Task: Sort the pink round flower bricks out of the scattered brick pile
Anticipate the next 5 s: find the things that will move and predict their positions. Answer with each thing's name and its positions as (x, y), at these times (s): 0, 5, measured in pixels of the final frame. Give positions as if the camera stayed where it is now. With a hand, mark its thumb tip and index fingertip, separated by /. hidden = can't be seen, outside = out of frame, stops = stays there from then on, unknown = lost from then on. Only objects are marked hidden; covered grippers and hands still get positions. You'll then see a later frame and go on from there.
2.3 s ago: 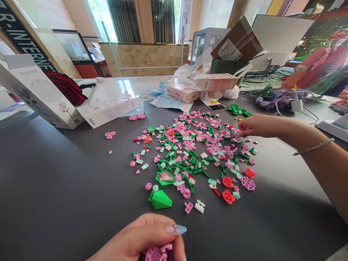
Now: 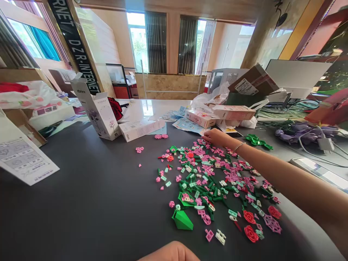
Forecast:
right hand: (201, 138)/(208, 141) (170, 131)/(172, 131)

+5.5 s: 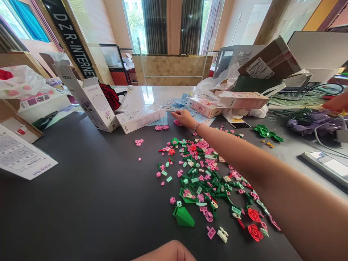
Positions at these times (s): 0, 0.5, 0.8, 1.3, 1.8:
handful of pink round flower bricks: hidden outside (187, 187) hidden hidden
right hand: (170, 114)/(173, 118) (222, 137)/(220, 141) (283, 196)/(272, 196) (315, 212)/(308, 219) (325, 217)/(324, 227)

